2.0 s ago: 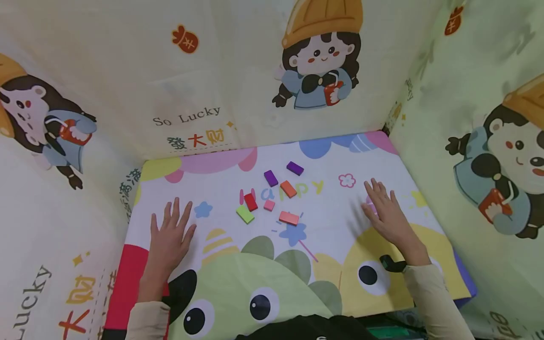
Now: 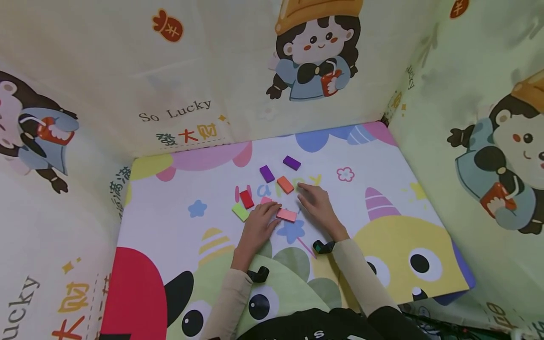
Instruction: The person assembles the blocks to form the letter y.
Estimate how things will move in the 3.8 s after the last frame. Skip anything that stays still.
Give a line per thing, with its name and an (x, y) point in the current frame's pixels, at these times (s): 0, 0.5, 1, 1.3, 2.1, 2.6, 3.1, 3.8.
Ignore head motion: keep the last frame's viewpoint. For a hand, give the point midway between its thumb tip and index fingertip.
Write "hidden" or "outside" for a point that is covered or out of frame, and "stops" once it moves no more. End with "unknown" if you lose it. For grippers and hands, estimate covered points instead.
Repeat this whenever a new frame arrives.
left hand: (280, 214) (281, 215) (273, 196) (264, 180) (265, 173) stops
right hand: (299, 192) (291, 188) (288, 187) (286, 187) (279, 190) stops

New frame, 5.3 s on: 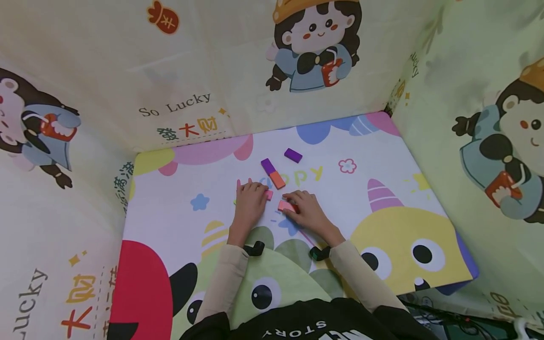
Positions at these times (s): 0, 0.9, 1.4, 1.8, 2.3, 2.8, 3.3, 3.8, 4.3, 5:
salmon rectangular block: (286, 207) (291, 205) (295, 201) (294, 197) (295, 194) (294, 193) (296, 192) (295, 191) (295, 188) (292, 181)
left hand: (266, 191) (271, 184) (276, 181) (277, 175) (279, 175) (276, 174) stops
right hand: (283, 205) (292, 207) (297, 200) (298, 196) (298, 193) (298, 190) (297, 191) (296, 193) (296, 188) (293, 182)

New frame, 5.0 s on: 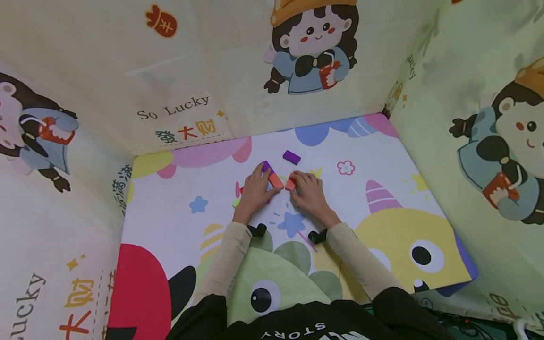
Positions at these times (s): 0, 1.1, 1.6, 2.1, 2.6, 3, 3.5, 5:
right hand: (291, 184) (295, 175) (298, 166) (297, 162) (296, 160) (297, 159) (300, 158) (295, 159)

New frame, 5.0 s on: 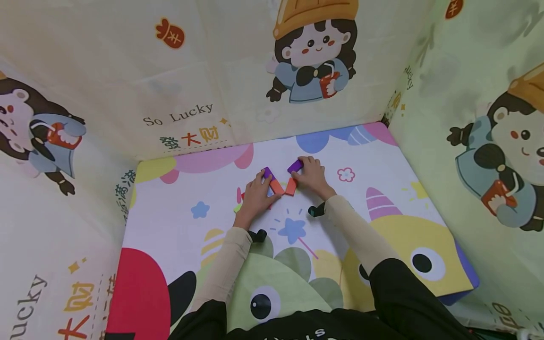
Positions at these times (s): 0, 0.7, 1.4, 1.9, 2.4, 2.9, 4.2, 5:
left hand: (276, 185) (276, 185) (277, 183) (277, 183) (277, 182) (274, 184) (268, 187) (266, 204)

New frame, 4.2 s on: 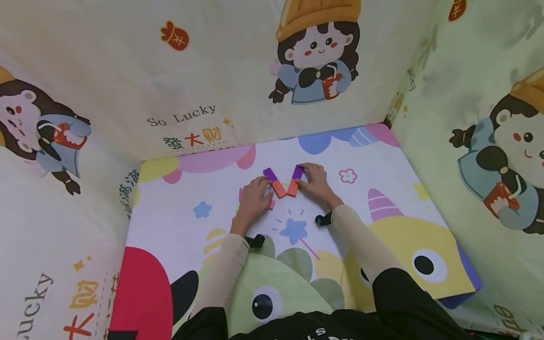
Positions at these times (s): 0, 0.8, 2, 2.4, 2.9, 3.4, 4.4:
small pink square block: (272, 204) (269, 205) (284, 203) (286, 202) (287, 201) stops
left hand: (271, 188) (268, 204) (283, 205) (285, 206) (285, 205) (287, 203) (291, 204)

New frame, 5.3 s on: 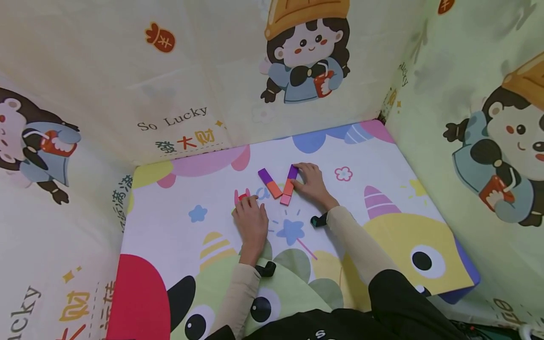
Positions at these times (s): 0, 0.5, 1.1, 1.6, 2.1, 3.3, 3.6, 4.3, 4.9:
red rectangular block: (243, 197) (246, 198) (251, 198) (261, 199) (273, 208) (281, 212) stops
left hand: (258, 202) (246, 201) (248, 202) (258, 202) (274, 209) (283, 211) (283, 211) (283, 211) (265, 211)

